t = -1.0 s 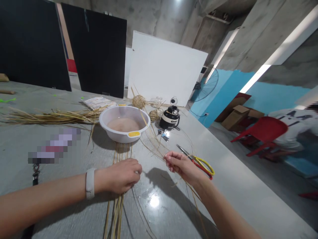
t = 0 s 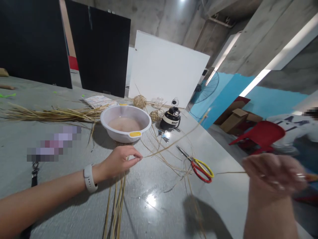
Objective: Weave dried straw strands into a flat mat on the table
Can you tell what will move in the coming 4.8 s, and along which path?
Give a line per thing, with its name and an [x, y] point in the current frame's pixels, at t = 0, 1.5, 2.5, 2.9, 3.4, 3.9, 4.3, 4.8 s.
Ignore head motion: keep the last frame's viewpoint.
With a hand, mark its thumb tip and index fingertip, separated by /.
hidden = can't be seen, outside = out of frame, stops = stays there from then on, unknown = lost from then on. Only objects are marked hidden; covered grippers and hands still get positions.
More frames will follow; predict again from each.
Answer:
long dried straw weaving strand: [243, 173] [145, 168] [145, 168] [148, 165] [152, 168] [146, 172] stops
left hand: [140, 157]/[142, 159] [123, 172]/[119, 175] [119, 196]/[120, 192] [125, 170]/[125, 169] [122, 148]/[119, 149] [123, 155]/[125, 149] [117, 152]/[119, 150] [118, 156]/[124, 151]
right hand: [292, 173]/[277, 172] [144, 167]/[147, 172] [145, 168]/[147, 172] [148, 164]/[149, 168] [154, 168]/[154, 172] [145, 173]/[148, 179] [145, 170]/[148, 177] [144, 173]/[147, 179]

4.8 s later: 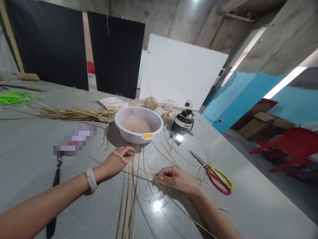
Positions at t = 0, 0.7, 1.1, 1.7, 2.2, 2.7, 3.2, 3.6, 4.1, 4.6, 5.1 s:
long dried straw weaving strand: [156, 177] [155, 170] [154, 166] [152, 168] [154, 164] [155, 164] [155, 165] [155, 165] [154, 167] [152, 170] [153, 167]
left hand: [130, 158]/[135, 153] [130, 157]/[136, 149] [128, 154]/[129, 152] [131, 184]/[138, 184] [132, 155]/[130, 159] [121, 135]/[119, 138] [119, 135]/[117, 137] [118, 133]/[116, 135] [119, 137]/[117, 140] [122, 141]/[120, 144] [124, 144]/[121, 147]
right hand: [156, 177]/[159, 184] [154, 171]/[158, 178] [152, 165]/[156, 171] [152, 166]/[154, 170] [154, 162]/[156, 166] [155, 163]/[156, 167] [156, 165]/[156, 168] [156, 166]/[157, 170] [154, 168]/[157, 173] [153, 170]/[155, 174] [154, 167]/[156, 171]

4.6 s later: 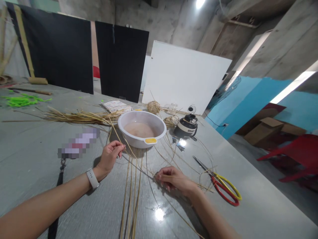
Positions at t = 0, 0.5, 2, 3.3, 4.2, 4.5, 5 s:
left hand: [125, 145]/[122, 149] [127, 148]/[124, 152] [123, 141]/[131, 148] [115, 219]/[118, 220] [122, 134]/[119, 136] [122, 145]/[126, 139] [120, 158]/[122, 155]

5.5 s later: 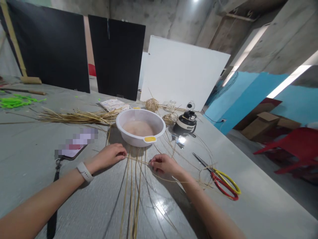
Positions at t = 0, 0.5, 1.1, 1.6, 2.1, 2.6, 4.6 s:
long dried straw weaving strand: [149, 164] [156, 162] [155, 160] [153, 159] [152, 158] stops
left hand: [125, 155]/[126, 157] [121, 152]/[122, 154] [124, 153]/[125, 155] [125, 153]/[127, 155] [135, 160]/[132, 160] [133, 161]/[131, 162] [135, 165]/[138, 162]
right hand: [149, 164]/[153, 167] [159, 161]/[162, 166] [158, 161]/[159, 164] [158, 160]/[156, 161] [156, 158]/[154, 160] stops

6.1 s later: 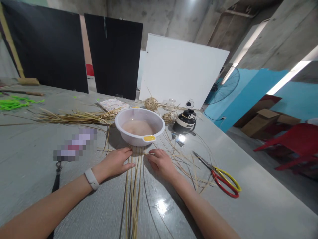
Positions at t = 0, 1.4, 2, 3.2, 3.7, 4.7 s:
left hand: [134, 163]/[132, 156] [133, 164]/[133, 156] [134, 164]/[137, 153] [134, 164]/[140, 157] stops
right hand: [151, 159]/[145, 157] [156, 156]/[154, 157] [143, 168]/[141, 155] [143, 168]/[139, 156] [140, 175]/[139, 156] [141, 173]/[139, 160]

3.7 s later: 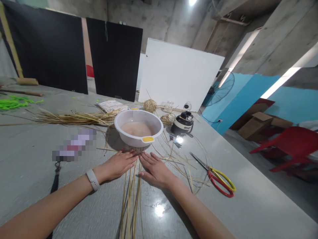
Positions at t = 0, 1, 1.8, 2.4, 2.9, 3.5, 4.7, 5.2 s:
right hand: [139, 175]/[138, 157] [139, 173]/[138, 160] [139, 178]/[142, 151] [139, 178]/[142, 151] [140, 176]/[141, 153] [162, 151]/[160, 148] [224, 185]/[227, 181] [223, 185]/[219, 180]

